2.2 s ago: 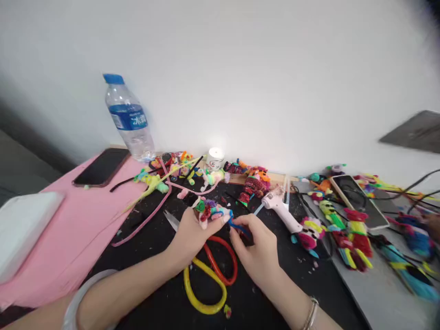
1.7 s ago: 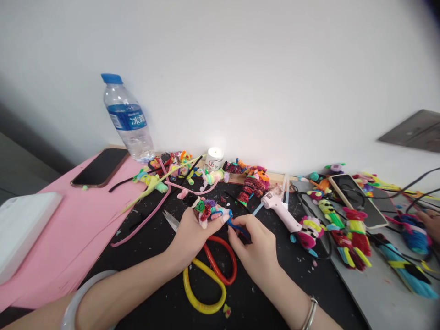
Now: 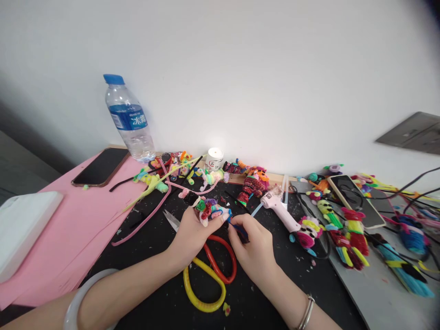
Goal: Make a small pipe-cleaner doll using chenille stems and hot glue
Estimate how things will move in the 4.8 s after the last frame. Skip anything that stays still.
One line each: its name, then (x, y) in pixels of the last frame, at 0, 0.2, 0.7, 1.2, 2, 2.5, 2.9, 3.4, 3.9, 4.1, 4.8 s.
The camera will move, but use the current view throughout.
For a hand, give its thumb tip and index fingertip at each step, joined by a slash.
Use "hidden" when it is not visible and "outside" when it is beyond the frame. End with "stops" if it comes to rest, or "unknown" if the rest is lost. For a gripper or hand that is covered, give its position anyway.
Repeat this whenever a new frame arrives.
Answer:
left hand: (226, 213)/(223, 207) (227, 216)/(224, 215) (227, 219)/(226, 214) (227, 224)/(222, 217) stops
right hand: (233, 225)/(229, 227) (233, 227)/(229, 230) (234, 230)/(233, 238) (235, 232)/(232, 241) (234, 233)/(233, 245) (234, 232)/(235, 246) stops

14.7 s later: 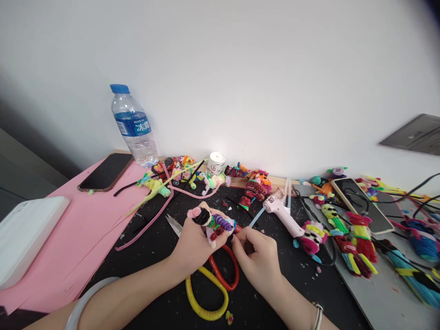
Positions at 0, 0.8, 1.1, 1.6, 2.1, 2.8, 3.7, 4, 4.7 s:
multicolored pipe-cleaner doll with blue stem: (214, 222) (215, 222) (215, 222) (214, 221) (214, 221) (215, 221) (210, 212) (211, 212) (216, 212)
left hand: (227, 228)/(221, 221) (228, 228)/(223, 222) (227, 228)/(222, 222) (227, 227)/(224, 222) (227, 227)/(224, 222) (227, 228)/(221, 222) (225, 219)/(221, 217) (227, 215)/(223, 210) (223, 219)/(221, 216)

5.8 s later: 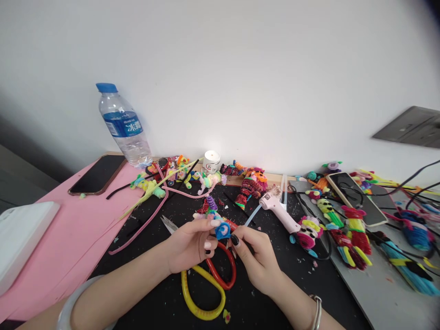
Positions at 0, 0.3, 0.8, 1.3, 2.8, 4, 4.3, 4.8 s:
multicolored pipe-cleaner doll with blue stem: (214, 215) (214, 208) (212, 206) (214, 216) (213, 246) (208, 226) stops
pale pink hot glue gun: (278, 208) (278, 208) (278, 208) (278, 208) (278, 208) (276, 205) (289, 194) (263, 223)
left hand: (219, 224)/(218, 221) (219, 214)/(213, 214) (216, 210)/(213, 209) (227, 227)/(213, 213) (228, 233)/(219, 249) (216, 209)/(218, 219) (216, 207)/(216, 217) (214, 207)/(212, 214)
right hand: (234, 240)/(234, 254) (239, 232)/(234, 246) (234, 233)/(232, 247) (238, 233)/(236, 216) (228, 242)/(227, 222) (278, 214)/(282, 203) (280, 206)/(281, 200) (250, 233)/(252, 231)

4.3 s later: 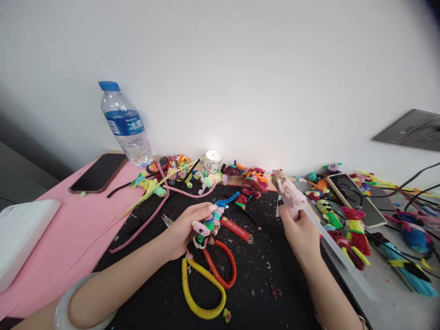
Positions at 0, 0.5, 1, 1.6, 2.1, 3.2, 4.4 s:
multicolored pipe-cleaner doll with blue stem: (209, 224) (208, 224) (208, 225) (207, 222) (205, 222) (208, 228) (213, 239)
pale pink hot glue gun: (290, 194) (263, 223) (260, 224) (260, 223) (258, 223) (274, 205) (275, 210)
left hand: (218, 207)/(217, 216) (216, 206)/(213, 214) (215, 209)/(213, 216) (213, 203)/(211, 215) (210, 203)/(212, 214) (216, 209)/(208, 219) (224, 219)/(212, 231)
right hand: (281, 206)/(281, 201) (251, 233)/(253, 231) (249, 233)/(251, 237) (250, 230)/(255, 239) (249, 231)/(249, 235) (279, 208)/(284, 192) (242, 234)/(241, 244)

